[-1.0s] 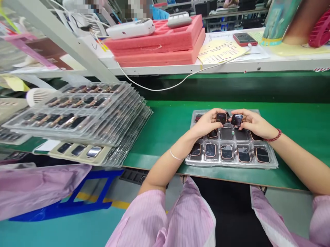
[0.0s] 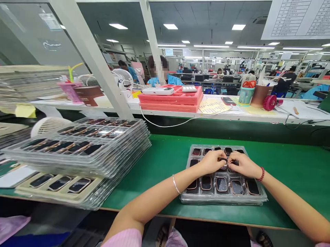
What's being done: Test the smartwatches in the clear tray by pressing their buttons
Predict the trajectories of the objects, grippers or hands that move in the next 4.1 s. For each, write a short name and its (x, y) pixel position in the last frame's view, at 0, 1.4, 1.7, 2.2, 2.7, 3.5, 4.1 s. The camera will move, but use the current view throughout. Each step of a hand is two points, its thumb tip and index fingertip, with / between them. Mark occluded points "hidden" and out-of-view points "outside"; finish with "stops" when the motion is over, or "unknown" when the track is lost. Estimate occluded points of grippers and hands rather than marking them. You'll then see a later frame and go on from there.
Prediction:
rose-gold smartwatch: (192, 184) (207, 156) (210, 153) (214, 154) (210, 150) (211, 155) (210, 154)
rose-gold smartwatch: hidden (235, 154) (226, 151) (228, 152) (225, 150) (223, 154) (224, 151)
left hand: (223, 162)/(225, 161) (209, 159)/(209, 155) (215, 151)/(215, 150) (215, 157)/(218, 152) (210, 155)/(213, 143) (214, 152)/(213, 148) (212, 150)/(211, 148)
right hand: (228, 164)/(228, 165) (230, 154)/(231, 152) (223, 146)/(220, 149) (224, 153)/(222, 152) (226, 155)/(219, 145) (223, 157)/(218, 153) (223, 150)/(219, 147)

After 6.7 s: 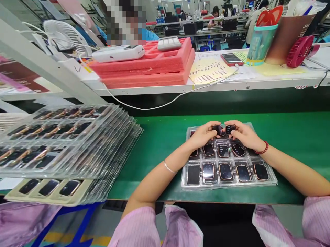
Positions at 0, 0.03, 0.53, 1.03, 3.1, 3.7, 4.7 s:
left hand: (218, 133)/(221, 125) (218, 132)/(221, 125) (219, 129)/(220, 119) (216, 129)/(219, 121) (220, 134)/(223, 131) (217, 136)/(220, 129) (216, 138)/(221, 129)

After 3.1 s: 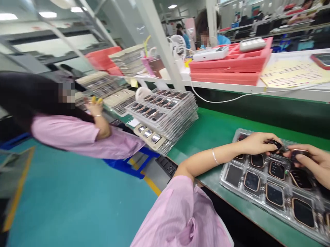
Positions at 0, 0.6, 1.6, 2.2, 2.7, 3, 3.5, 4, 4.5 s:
left hand: (279, 147)/(284, 146) (276, 148)/(282, 142) (272, 150)/(283, 142) (273, 152)/(281, 141) (273, 151)/(281, 142) (274, 152)/(282, 140) (277, 152)/(283, 139) (279, 143)/(282, 137) (278, 143)/(282, 137)

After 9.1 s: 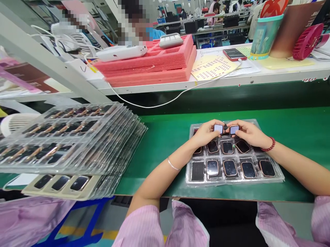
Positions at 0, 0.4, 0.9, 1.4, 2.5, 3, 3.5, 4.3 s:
left hand: (222, 134)/(224, 125) (221, 135)/(224, 124) (220, 136)/(224, 124) (223, 134)/(224, 124) (223, 125)/(224, 127) (221, 132)/(225, 123) (221, 134)/(224, 124) (223, 133)/(224, 127)

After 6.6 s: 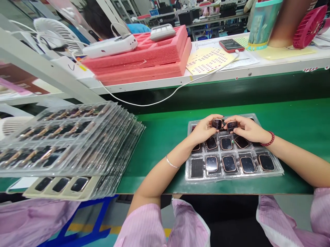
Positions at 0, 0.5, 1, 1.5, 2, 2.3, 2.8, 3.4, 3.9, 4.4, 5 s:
rose-gold smartwatch: (217, 124) (212, 118) (210, 113) (214, 118) (217, 123) (218, 124) stops
rose-gold smartwatch: (232, 125) (236, 116) (243, 109) (237, 116) (236, 123) (236, 125) (235, 125) (235, 126) stops
left hand: (217, 131)/(223, 118) (220, 127)/(216, 112) (203, 107)/(217, 116) (218, 121)/(217, 114) (219, 131)/(223, 120) (220, 129)/(223, 121) (221, 131)/(224, 121) (221, 131)/(224, 122) (221, 130)/(224, 123) (223, 128)/(224, 124) (220, 130)/(224, 122)
right hand: (232, 132)/(223, 125) (233, 126)/(230, 110) (247, 105)/(233, 112) (236, 120)/(232, 112) (233, 131)/(228, 120) (232, 131)/(227, 121) (232, 132)/(226, 123) (232, 132)/(225, 124) (233, 132)/(225, 126) (232, 131)/(226, 128) (232, 134)/(226, 128)

